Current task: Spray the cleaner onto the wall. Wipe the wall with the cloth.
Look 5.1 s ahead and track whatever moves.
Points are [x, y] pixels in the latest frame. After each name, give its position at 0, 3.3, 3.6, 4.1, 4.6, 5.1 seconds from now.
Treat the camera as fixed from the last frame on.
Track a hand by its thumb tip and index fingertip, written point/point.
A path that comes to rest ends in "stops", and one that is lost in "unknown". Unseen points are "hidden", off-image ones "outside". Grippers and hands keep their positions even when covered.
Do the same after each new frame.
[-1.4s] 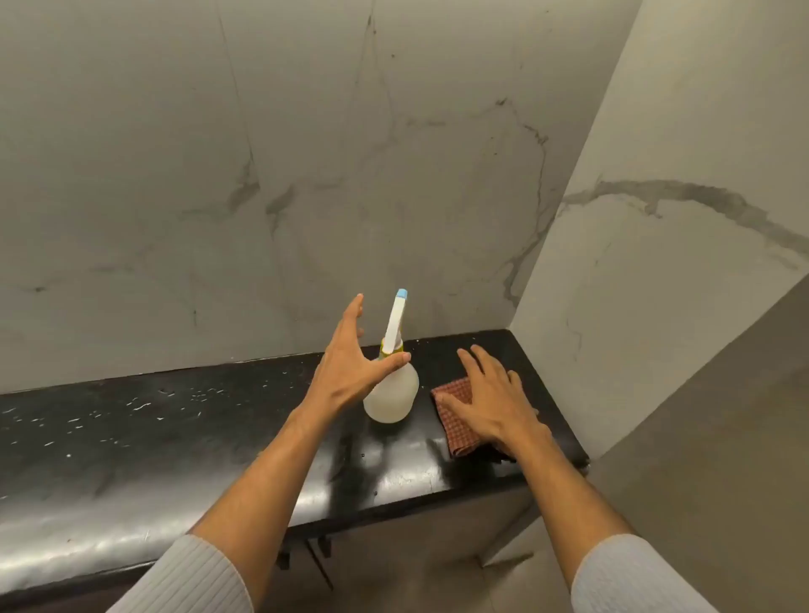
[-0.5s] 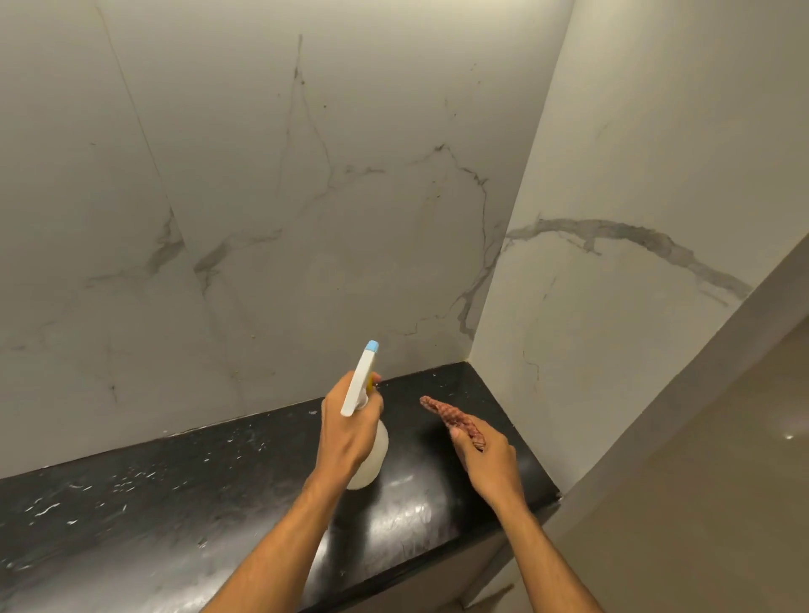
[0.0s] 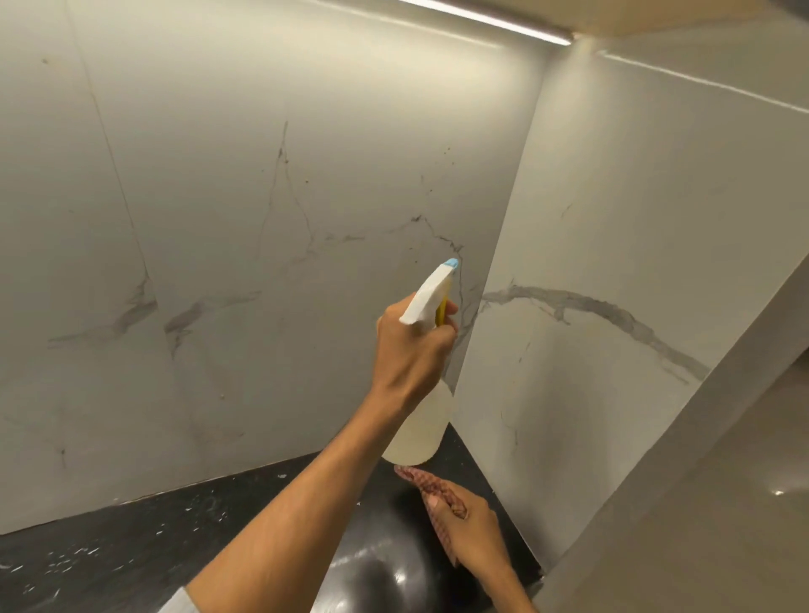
white spray bottle with blue nozzle: [423, 370] [461, 354] [448, 360] [451, 347] [442, 350] [450, 385]
red checkered cloth: [437, 503] [703, 176] [579, 267] [545, 265] [541, 328] [536, 409]
left hand: [443, 332]/[455, 318] [478, 326]/[500, 303] [465, 330]/[485, 305] [467, 319]/[483, 301] [457, 316]/[470, 303] [467, 359]/[484, 338]
right hand: [429, 497]/[418, 483] [710, 231]/[722, 150] [545, 304]/[543, 249] [522, 294]/[515, 235] [517, 359]/[516, 305] [533, 436]/[495, 392]

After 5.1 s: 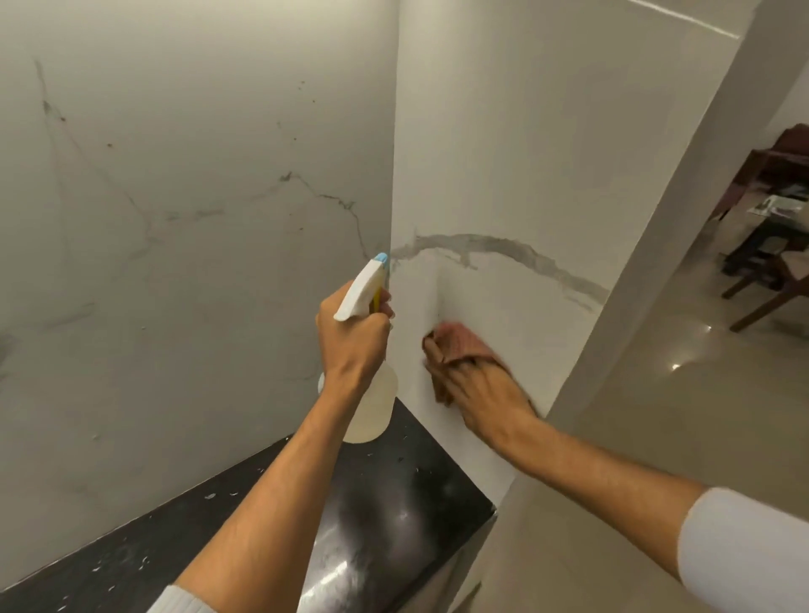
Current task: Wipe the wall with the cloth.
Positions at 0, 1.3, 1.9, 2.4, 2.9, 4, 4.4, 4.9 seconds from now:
white spray bottle with blue nozzle: [364, 356] [357, 382] [381, 349] [368, 370] [328, 416] [297, 369] [194, 363] [146, 230]
red checkered cloth: [460, 358] [461, 346] [540, 326] [464, 264] [446, 427] [472, 104] [392, 404] [387, 453]
left hand: [378, 324]/[391, 298] [374, 352]/[384, 323] [403, 318]/[416, 291] [378, 340]/[392, 313] [341, 377]/[349, 353] [305, 328]/[314, 297] [190, 299]/[208, 264] [144, 153]/[181, 137]
right hand: [464, 383]/[419, 349] [469, 379]/[426, 341] [531, 330]/[495, 297] [457, 293]/[437, 229] [452, 464]/[416, 427] [431, 153]/[431, 65] [389, 396]/[370, 392] [382, 443]/[372, 435]

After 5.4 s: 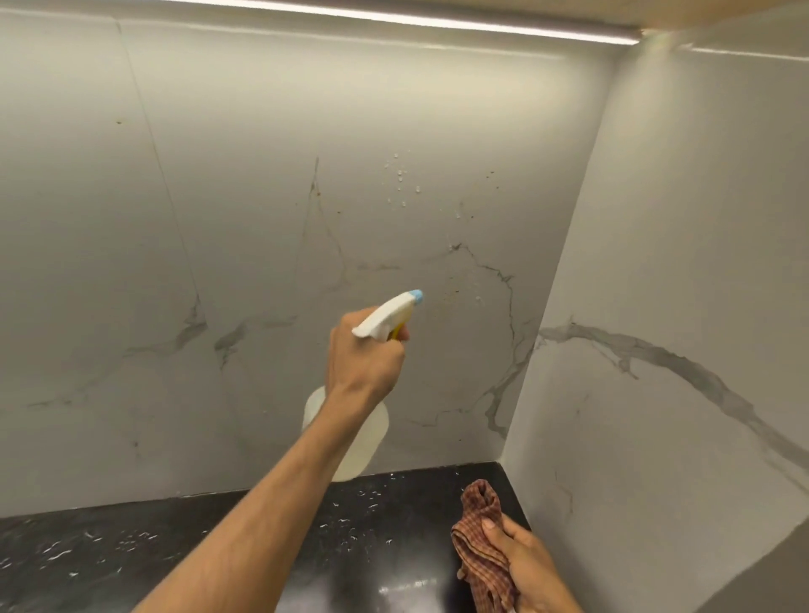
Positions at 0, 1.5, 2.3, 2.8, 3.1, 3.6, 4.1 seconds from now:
white spray bottle with blue nozzle: [363, 391] [271, 358] [273, 336] [299, 347] [308, 348] [351, 345] [341, 353]
red checkered cloth: [483, 546] [481, 350] [434, 130] [345, 171] [502, 133] [516, 163] [409, 245]
left hand: [388, 351]/[405, 344] [287, 320]/[303, 296] [281, 286]/[288, 270] [300, 297]/[305, 286] [313, 293]/[321, 283] [362, 294]/[369, 284] [347, 307]/[351, 296]
right hand: [479, 527]/[470, 517] [493, 330]/[479, 321] [382, 154]/[412, 112] [308, 204]/[288, 154] [453, 140]/[477, 87] [473, 159]/[512, 122] [374, 266]/[366, 229]

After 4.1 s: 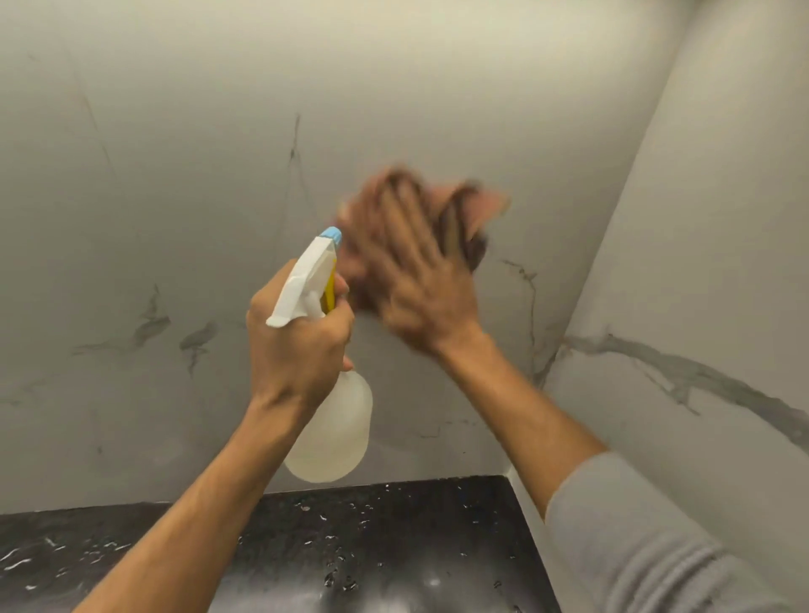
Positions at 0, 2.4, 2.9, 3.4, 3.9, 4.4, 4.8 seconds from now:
white spray bottle with blue nozzle: [325, 365] [275, 438] [254, 476] [263, 498] [262, 498] [240, 500] [214, 474]
red checkered cloth: [415, 234] [397, 360] [383, 382] [469, 432] [469, 422] [409, 445] [348, 348]
left hand: [335, 308]/[340, 296] [287, 380]/[287, 374] [266, 416]/[271, 406] [275, 438]/[280, 424] [273, 430]/[271, 425] [259, 437]/[258, 433] [229, 420]/[233, 407]
right hand: [372, 257]/[362, 212] [354, 363]/[372, 325] [372, 402]/[347, 386] [433, 446]/[449, 406] [447, 426]/[500, 404] [382, 461]/[439, 430] [331, 364]/[316, 331]

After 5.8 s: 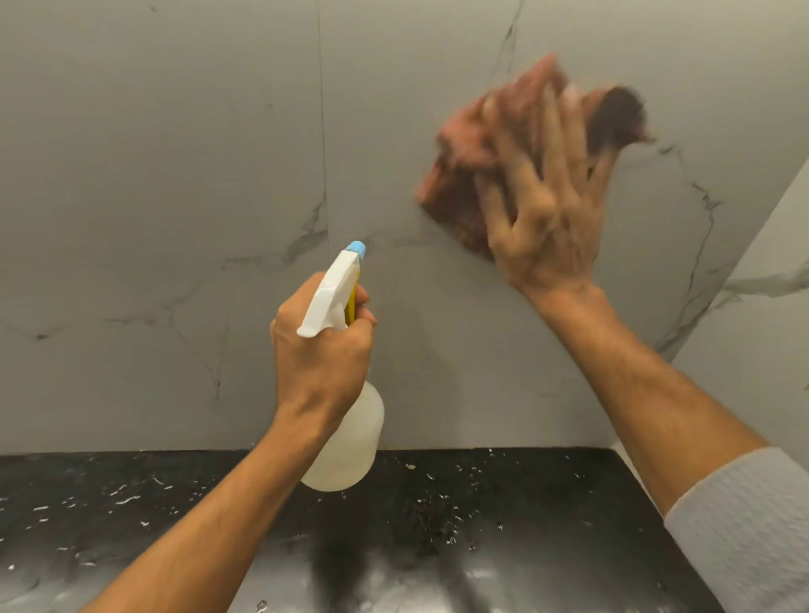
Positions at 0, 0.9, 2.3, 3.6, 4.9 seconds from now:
white spray bottle with blue nozzle: [343, 375] [298, 128] [227, 321] [198, 394] [270, 412]
red checkered cloth: [525, 152] [546, 235] [553, 247] [380, 140] [427, 288]
left hand: [355, 313]/[363, 295] [313, 28]/[342, 1] [249, 245]/[267, 232] [216, 353]/[229, 319] [284, 377]/[300, 343]
right hand: [485, 167]/[497, 113] [534, 262]/[519, 205] [541, 280]/[518, 222] [339, 181]/[322, 114] [403, 303]/[384, 259]

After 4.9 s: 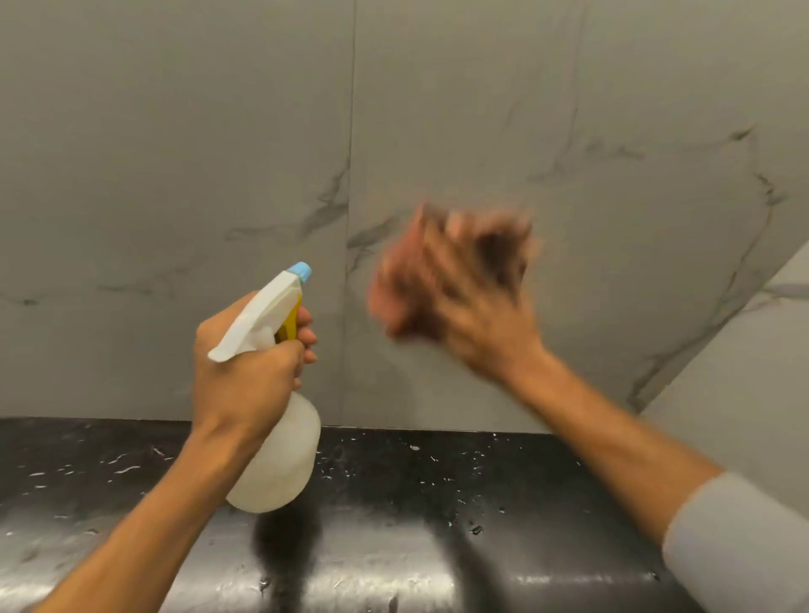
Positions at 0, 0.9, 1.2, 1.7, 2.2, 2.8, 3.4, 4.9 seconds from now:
white spray bottle with blue nozzle: [278, 396] [258, 442] [229, 418] [169, 356] [120, 288] [72, 220] [202, 236] [244, 442]
red checkered cloth: [449, 269] [366, 294] [331, 389] [323, 285] [306, 145] [281, 155] [373, 247] [432, 405]
left hand: [293, 357]/[312, 323] [275, 386]/[288, 367] [250, 357]/[254, 340] [184, 284]/[195, 273] [143, 210]/[158, 195] [78, 122]/[97, 106] [224, 138]/[243, 125] [264, 385]/[289, 355]
right hand: [420, 283]/[405, 235] [347, 308]/[317, 275] [330, 410]/[287, 388] [288, 311]/[287, 256] [274, 169]/[261, 80] [271, 176]/[227, 99] [325, 256]/[352, 196] [452, 420]/[408, 408]

